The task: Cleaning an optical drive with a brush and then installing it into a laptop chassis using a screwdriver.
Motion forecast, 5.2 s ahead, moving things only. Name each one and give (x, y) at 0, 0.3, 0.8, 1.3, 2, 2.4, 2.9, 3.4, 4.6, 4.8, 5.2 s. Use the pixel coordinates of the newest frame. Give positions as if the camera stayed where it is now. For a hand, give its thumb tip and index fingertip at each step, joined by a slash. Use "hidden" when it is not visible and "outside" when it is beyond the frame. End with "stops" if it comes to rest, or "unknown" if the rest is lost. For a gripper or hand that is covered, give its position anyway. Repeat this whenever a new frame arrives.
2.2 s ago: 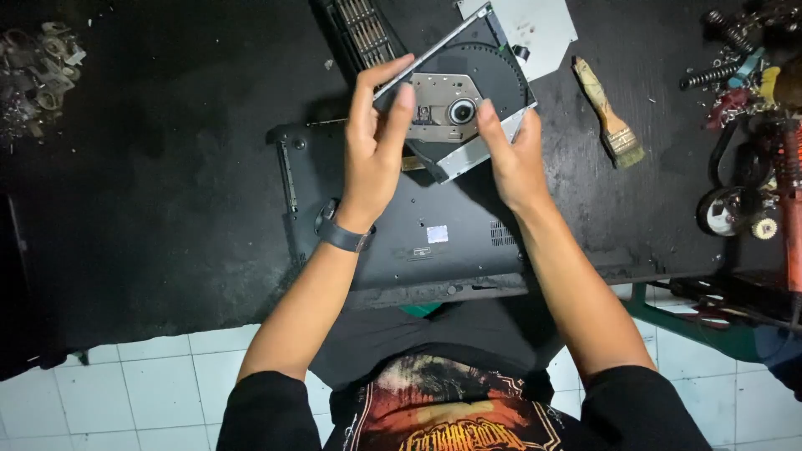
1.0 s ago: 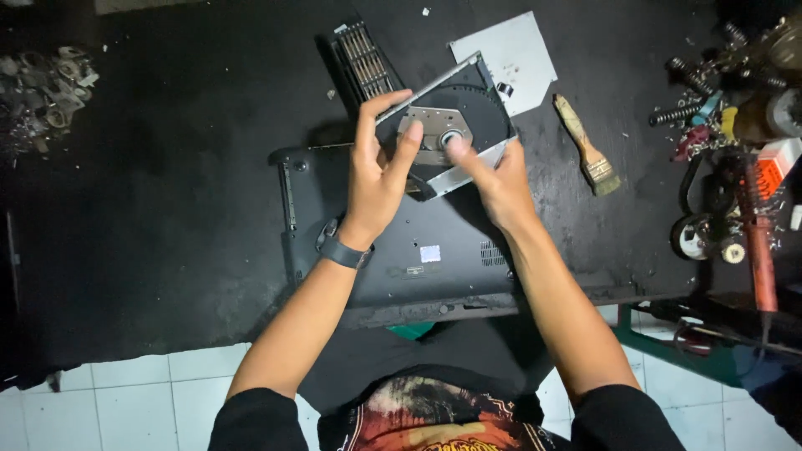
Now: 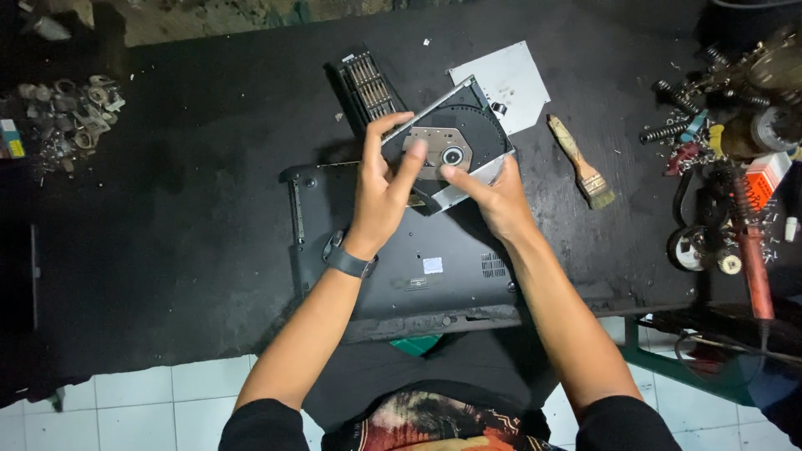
slim optical disc drive: (447, 145) (418, 129) (428, 146) (426, 153) (420, 152) (416, 151) (415, 150) (415, 151) (416, 151) (416, 152) (429, 159)
wooden-handled paintbrush: (581, 164) (581, 164) (581, 164) (577, 158) (465, 145) (481, 165) (483, 173) (491, 156) (484, 176) (483, 175) (462, 162)
black and white screwdriver: (499, 109) (499, 146) (560, 171) (525, 198) stops
left hand: (419, 145)/(408, 115) (383, 131)/(365, 114) (405, 140)/(384, 118) (372, 129)/(387, 140) (365, 125)/(369, 103) (360, 124)/(361, 105) (357, 125)/(358, 107) (356, 127)/(355, 108) (359, 127)/(359, 109) (361, 127)/(361, 108) (370, 135)/(372, 116)
right hand: (438, 175)/(460, 136) (519, 122)/(499, 110) (546, 188)/(577, 127) (568, 156)/(595, 157) (476, 139)/(480, 137) (490, 154)/(482, 162) (493, 161)/(483, 167) (505, 154)/(499, 148) (495, 154)/(490, 171) (491, 152)/(488, 170) (463, 160)/(462, 155)

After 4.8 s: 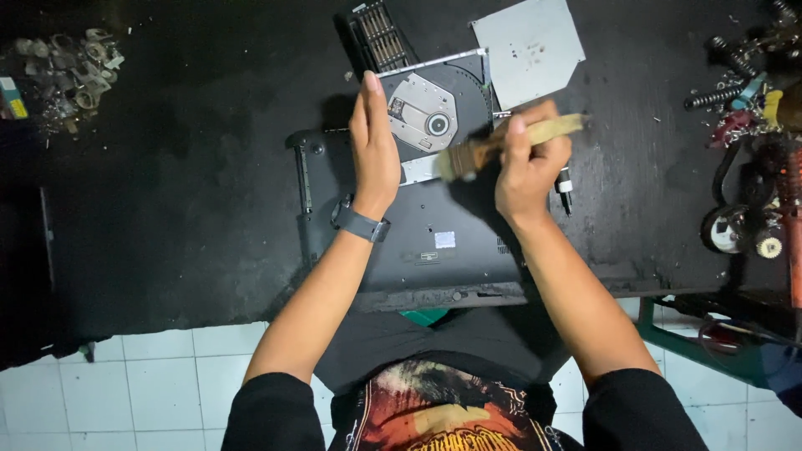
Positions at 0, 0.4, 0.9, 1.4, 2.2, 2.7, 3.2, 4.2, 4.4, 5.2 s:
slim optical disc drive: (432, 118) (447, 126) (445, 127) (448, 131) (407, 104) (405, 94) (400, 74) (440, 92) (449, 103) (433, 98)
wooden-handled paintbrush: (506, 145) (484, 130) (495, 113) (461, 130) (515, 128) (522, 120) (483, 142) (462, 150) (486, 123) (489, 122)
left hand: (373, 89)/(373, 67) (383, 97)/(386, 76) (365, 94)/(388, 71) (371, 107)/(398, 75) (340, 93)/(360, 106) (340, 92)/(357, 107) (346, 92)/(354, 96) (354, 101)/(395, 76) (386, 94)/(399, 113) (366, 92)/(382, 109)
right hand: (517, 119)/(512, 139) (484, 127)/(484, 122) (499, 138)/(499, 112) (467, 142)/(460, 127) (528, 123)/(519, 135) (536, 127)/(528, 118) (486, 133)/(475, 141) (463, 160)/(455, 141) (481, 139)/(482, 121) (491, 135)/(487, 120)

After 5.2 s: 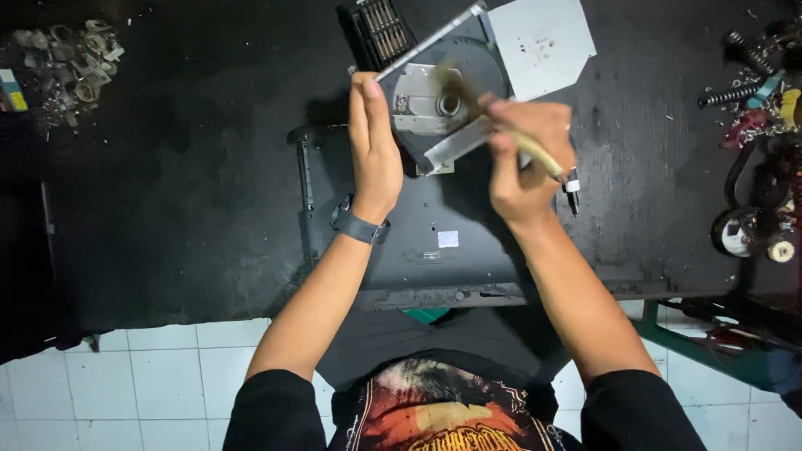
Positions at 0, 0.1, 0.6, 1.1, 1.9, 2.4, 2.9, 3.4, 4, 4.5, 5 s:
wooden-handled paintbrush: (496, 120) (531, 102) (511, 139) (519, 138) (532, 114) (524, 118) (520, 111) (514, 115) (513, 138) (504, 134) (492, 124)
left hand: (369, 88)/(386, 106) (361, 89)/(381, 98) (351, 89)/(368, 98) (349, 88)/(367, 102) (358, 83)/(349, 66) (358, 81)/(348, 65) (356, 85)/(347, 65) (356, 84)/(346, 64) (362, 83)/(349, 63) (352, 89)/(374, 91) (359, 89)/(374, 71)
right hand: (498, 134)/(494, 118) (536, 122)/(533, 97) (529, 139)/(511, 130) (539, 139)/(523, 127) (556, 125)/(540, 102) (545, 126)/(529, 105) (542, 115)/(526, 99) (536, 112)/(518, 105) (541, 121)/(513, 124) (519, 119)/(505, 126) (508, 123)/(500, 119)

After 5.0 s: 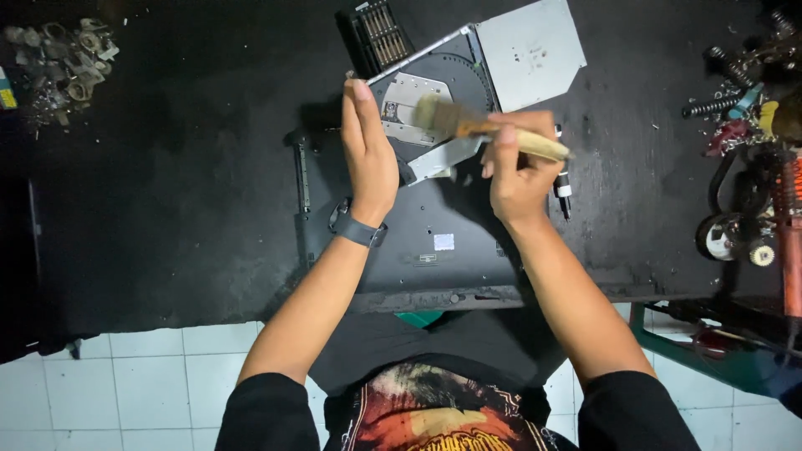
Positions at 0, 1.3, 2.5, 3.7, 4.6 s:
slim optical disc drive: (430, 106) (402, 97) (428, 96) (438, 113) (401, 77)
wooden-handled paintbrush: (489, 129) (518, 125) (507, 138) (543, 97) (514, 129)
left hand: (359, 93)/(373, 76) (337, 102)/(328, 81) (356, 95)/(374, 103) (375, 93)/(384, 122) (336, 103)/(316, 80)
right hand: (505, 128)/(497, 124) (537, 120)/(523, 113) (527, 136)/(516, 137) (546, 119)/(552, 101) (528, 126)/(523, 139)

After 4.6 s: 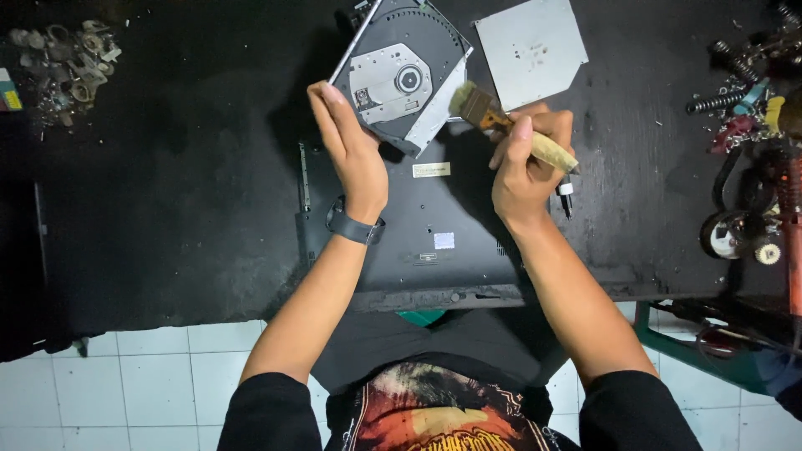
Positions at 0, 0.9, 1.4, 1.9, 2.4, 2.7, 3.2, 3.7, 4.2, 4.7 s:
slim optical disc drive: (400, 75) (460, 100) (470, 108) (461, 102) (469, 91) (470, 96) (475, 101) (429, 80) (430, 84) (422, 80)
wooden-handled paintbrush: (513, 127) (471, 139) (486, 129) (546, 97) (511, 120) (486, 145) (496, 143) (548, 104) (515, 114) (502, 146)
left hand: (335, 103)/(316, 79) (429, 142)/(419, 76) (444, 123)/(430, 82) (430, 117)/(428, 77) (462, 135)/(442, 65) (453, 128)/(442, 67) (456, 132)/(451, 74) (399, 99)/(391, 63) (384, 93)/(390, 62) (373, 91)/(383, 68)
right hand: (527, 124)/(523, 137) (475, 153)/(474, 128) (494, 149)/(493, 120) (561, 115)/(558, 99) (530, 137)/(524, 117) (499, 162)/(501, 137) (506, 160)/(509, 133) (568, 113)/(560, 104) (529, 118)/(526, 112) (522, 124)/(515, 145)

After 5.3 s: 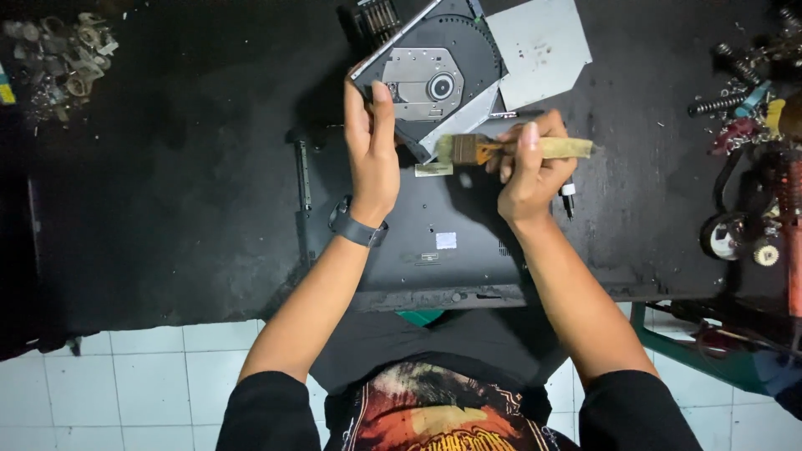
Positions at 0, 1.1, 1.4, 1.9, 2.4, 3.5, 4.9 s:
wooden-handled paintbrush: (510, 149) (536, 121) (514, 151) (522, 141) (529, 125) (507, 155) (506, 153)
right hand: (531, 130)/(519, 146) (562, 137)/(545, 115) (540, 132)/(513, 144) (546, 137)/(517, 131) (557, 137)/(530, 117) (529, 134)/(501, 153) (529, 134)/(497, 150)

